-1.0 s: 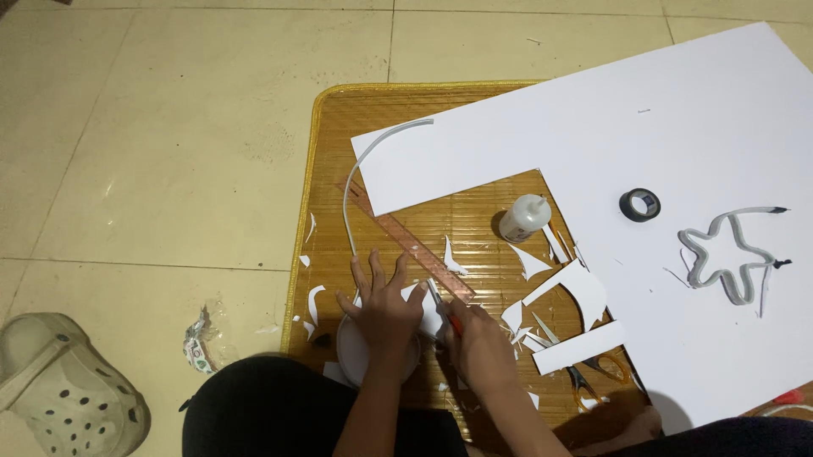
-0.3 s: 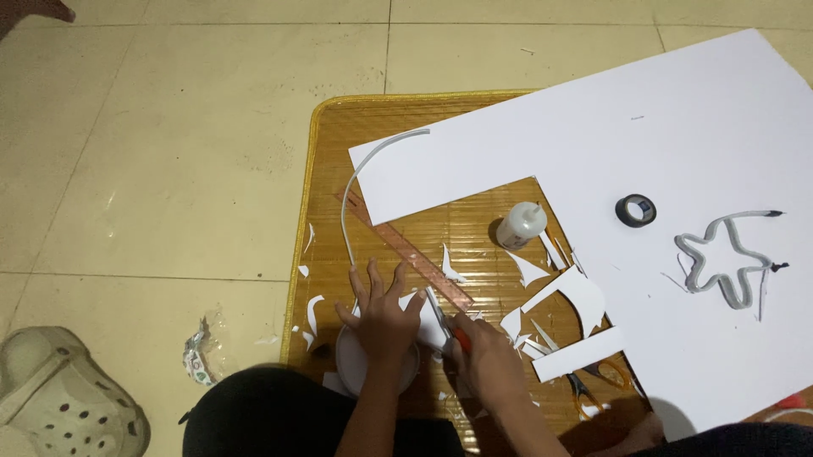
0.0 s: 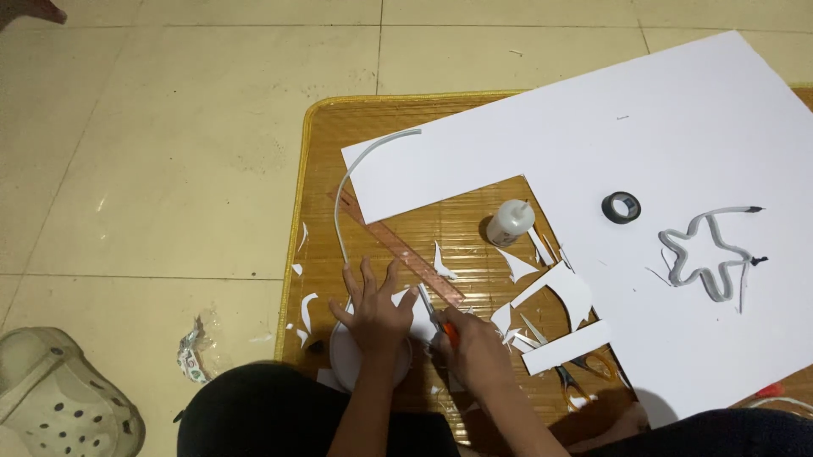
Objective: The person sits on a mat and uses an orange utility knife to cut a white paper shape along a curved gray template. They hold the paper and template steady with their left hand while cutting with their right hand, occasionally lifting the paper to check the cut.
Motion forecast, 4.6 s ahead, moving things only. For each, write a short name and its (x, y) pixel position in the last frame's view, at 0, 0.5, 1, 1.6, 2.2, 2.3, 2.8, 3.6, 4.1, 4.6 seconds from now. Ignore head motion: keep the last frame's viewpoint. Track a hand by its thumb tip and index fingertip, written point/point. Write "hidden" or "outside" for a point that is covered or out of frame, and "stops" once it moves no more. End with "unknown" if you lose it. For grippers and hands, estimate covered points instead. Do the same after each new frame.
orange utility knife: (447, 330) (450, 334) (457, 350) (476, 358) (517, 354) hidden hidden hidden hidden hidden
white paper shape with curved gray template: (380, 339) (381, 340) (379, 337) (381, 332) (379, 334) (383, 331) (397, 325) (408, 331) stops
left hand: (416, 288)/(393, 262) (417, 288)/(393, 262) (417, 288)/(393, 263) (418, 287)/(395, 261) (354, 310)/(337, 325) (359, 317)/(341, 326) (386, 314)/(374, 313) (420, 316)/(411, 296) stops
right hand: (442, 340)/(443, 324) (443, 345)/(444, 331) (457, 362)/(454, 342) (475, 370)/(470, 346) (442, 322)/(438, 308) (438, 316)/(435, 302) (437, 299)/(429, 302) (445, 293)/(438, 310) (444, 295)/(438, 306) (440, 299)/(435, 302)

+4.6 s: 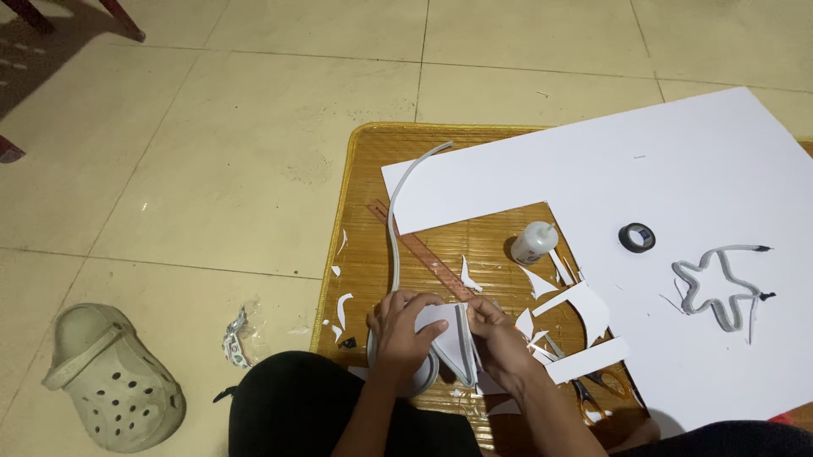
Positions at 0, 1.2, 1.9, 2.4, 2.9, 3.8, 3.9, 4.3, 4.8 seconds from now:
orange utility knife: hidden hidden (549, 345) (484, 330) (470, 325) (461, 323) (459, 323) (457, 324) (462, 330)
white paper shape with curved gray template: (436, 340) (413, 335) (410, 336) (411, 336) (407, 338) (402, 339) stops
right hand: (466, 313)/(462, 316) (496, 325)/(517, 306) (526, 363)/(560, 343) (483, 354)/(483, 325) (467, 353)/(473, 322) (459, 356)/(463, 323) (457, 356)/(463, 324) (455, 362)/(460, 328) (461, 366)/(464, 332)

